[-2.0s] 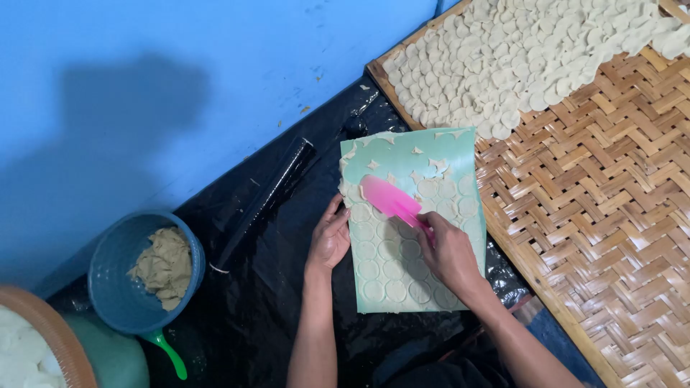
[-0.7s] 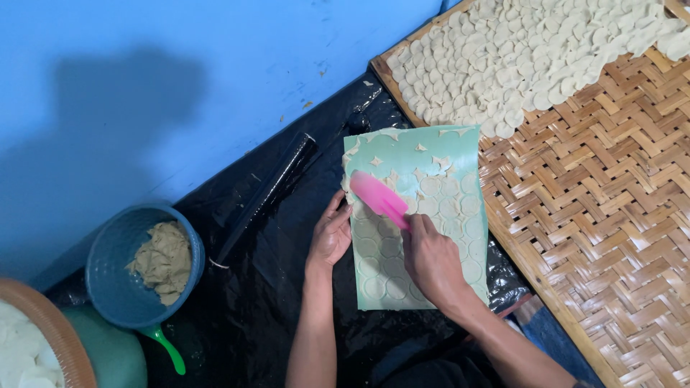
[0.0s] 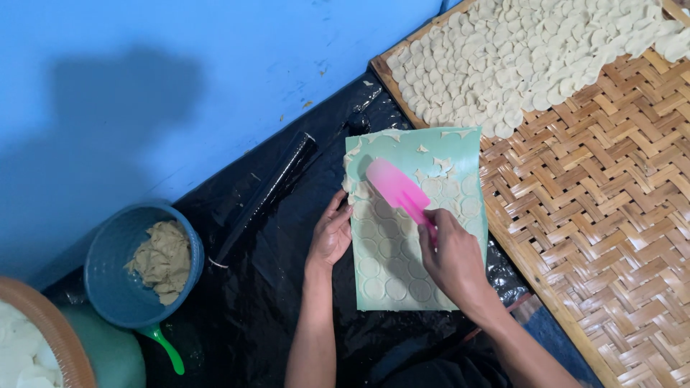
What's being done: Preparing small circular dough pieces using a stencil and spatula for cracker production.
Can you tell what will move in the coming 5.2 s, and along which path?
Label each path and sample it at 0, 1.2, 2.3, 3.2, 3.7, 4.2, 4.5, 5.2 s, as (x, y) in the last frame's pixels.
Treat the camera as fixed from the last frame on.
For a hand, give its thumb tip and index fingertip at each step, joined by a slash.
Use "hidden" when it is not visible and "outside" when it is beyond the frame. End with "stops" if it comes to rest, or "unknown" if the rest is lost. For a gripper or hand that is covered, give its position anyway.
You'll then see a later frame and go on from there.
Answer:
pink spatula: (402, 191) (395, 203) (338, 171) (434, 141) (520, 102) (537, 70) (541, 76) (427, 194)
right hand: (421, 227)/(430, 219) (417, 233)/(414, 227) (355, 205)/(367, 201) (440, 183)/(445, 178) (539, 135)/(542, 121) (536, 105)/(555, 105) (544, 112)/(555, 108) (449, 226)/(455, 214)

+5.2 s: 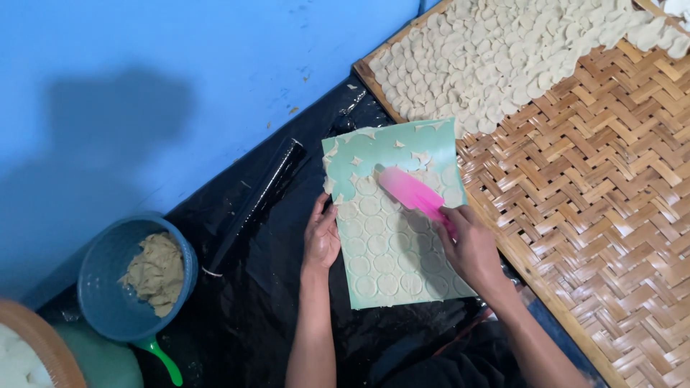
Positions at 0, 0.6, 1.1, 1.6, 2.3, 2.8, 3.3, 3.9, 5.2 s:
pink spatula: (414, 193) (409, 198) (415, 188) (407, 187) (421, 186) (396, 192) (378, 186) (383, 188) (402, 196)
right hand: (437, 224)/(442, 212) (438, 224)/(438, 215) (438, 215)/(442, 204) (431, 212)/(433, 203) (447, 216)/(451, 204) (421, 220)/(424, 208) (406, 208)/(401, 192) (413, 208)/(404, 192) (428, 219)/(428, 215)

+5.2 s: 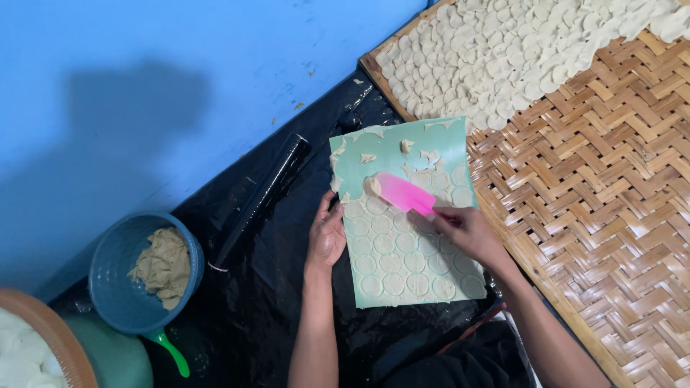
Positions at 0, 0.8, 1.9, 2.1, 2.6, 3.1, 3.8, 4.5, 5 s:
pink spatula: (409, 196) (549, 140) (635, 77) (622, 82) (544, 184) (516, 172) (511, 163) (518, 150) (523, 176)
green plastic sheet: (409, 214) (407, 218) (402, 218) (416, 211) (461, 197) stops
round dough piece: (374, 185) (525, 113) (647, 22) (654, 52) stops
left hand: (339, 205)/(340, 187) (341, 207)/(341, 190) (340, 203)/(338, 185) (348, 195)/(344, 181) (385, 193)/(390, 169) stops
right hand: (434, 219)/(435, 215) (552, 173)/(563, 169) (634, 110)/(650, 100) (630, 125)/(640, 109) (552, 230)/(564, 217) (535, 209)/(541, 197) (540, 198)/(541, 182) (546, 188)/(546, 171) (542, 214)/(548, 201)

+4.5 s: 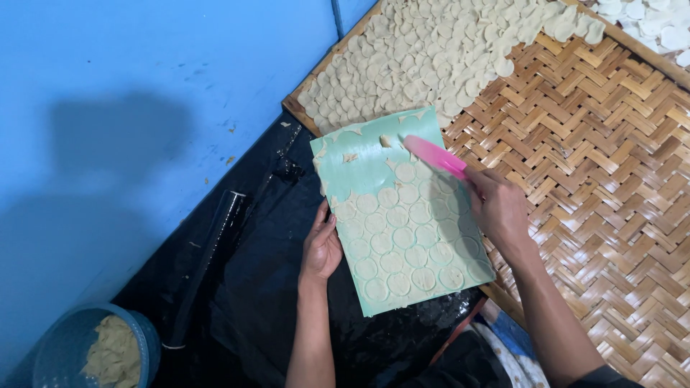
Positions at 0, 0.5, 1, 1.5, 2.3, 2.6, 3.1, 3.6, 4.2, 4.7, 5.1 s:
pink spatula: (439, 157) (447, 179) (441, 178) (437, 178) (535, 72) (542, 70) (478, 176) (465, 182) (460, 182) (450, 183) (475, 163)
round dough piece: (405, 171) (405, 171) (405, 171) (402, 166) (508, 55) stops
round dough piece: hidden hidden hidden hidden (421, 170) (421, 170) (421, 170) (421, 170) (421, 170) (419, 167) (447, 141)
right hand: (468, 186)/(465, 171) (470, 209)/(472, 197) (466, 206)/(467, 193) (465, 207)/(458, 202) (542, 100)/(542, 101) (554, 102)/(560, 84) (495, 204)/(503, 196) (483, 209)/(487, 203) (477, 206)/(478, 207) (473, 208)/(472, 206) (494, 197)/(494, 195)

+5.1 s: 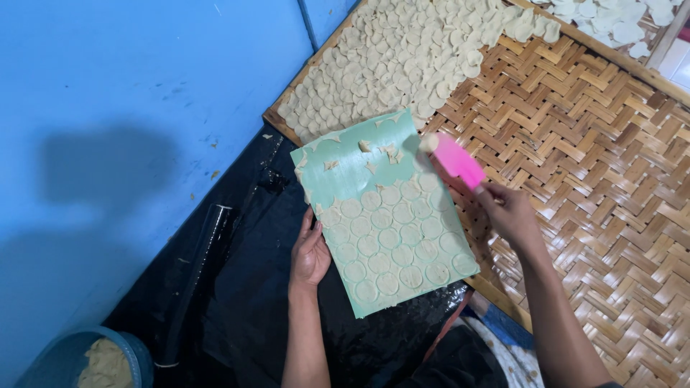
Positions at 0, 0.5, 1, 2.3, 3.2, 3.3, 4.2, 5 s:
pink spatula: (458, 162) (511, 64) (510, 62) (470, 185) (460, 194) (462, 193) (529, 47) (467, 182)
round dough piece: (429, 142) (488, 45) (483, 52) hidden hidden hidden hidden hidden
round dough piece: (428, 182) (428, 182) (428, 182) (428, 182) (429, 185) (431, 181) (505, 31) hidden
right hand: (478, 193)/(479, 191) (519, 93)/(526, 90) (522, 98)/(530, 71) (492, 216)/(495, 205) (486, 220)/(481, 217) (487, 218)/(479, 219) (532, 74)/(538, 74) (492, 210)/(497, 199)

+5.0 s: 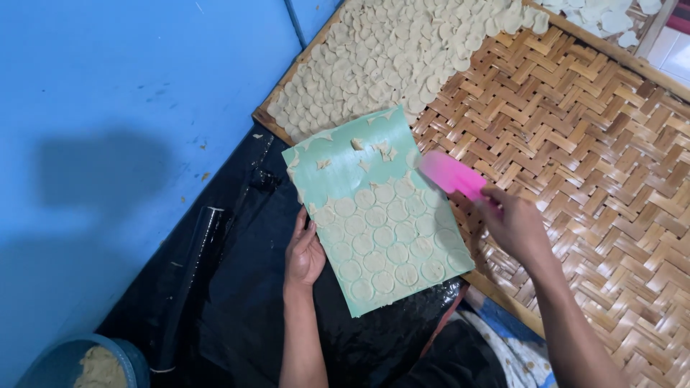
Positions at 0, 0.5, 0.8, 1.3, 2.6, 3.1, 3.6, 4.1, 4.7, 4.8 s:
pink spatula: (455, 176) (441, 180) (431, 162) (455, 189) (451, 164) (534, 46) (531, 42) (447, 155) (423, 180) (424, 175)
round dough piece: (404, 188) (404, 188) (404, 188) (404, 188) (419, 152) (511, 24) (507, 31) stops
right hand: (480, 203)/(485, 191) (466, 203)/(470, 194) (454, 186)/(459, 176) (480, 213)/(487, 204) (476, 192)/(472, 190) (541, 82)/(535, 79) (549, 78)/(555, 57) (477, 183)/(476, 171) (455, 207)/(453, 193) (453, 203)/(451, 189)

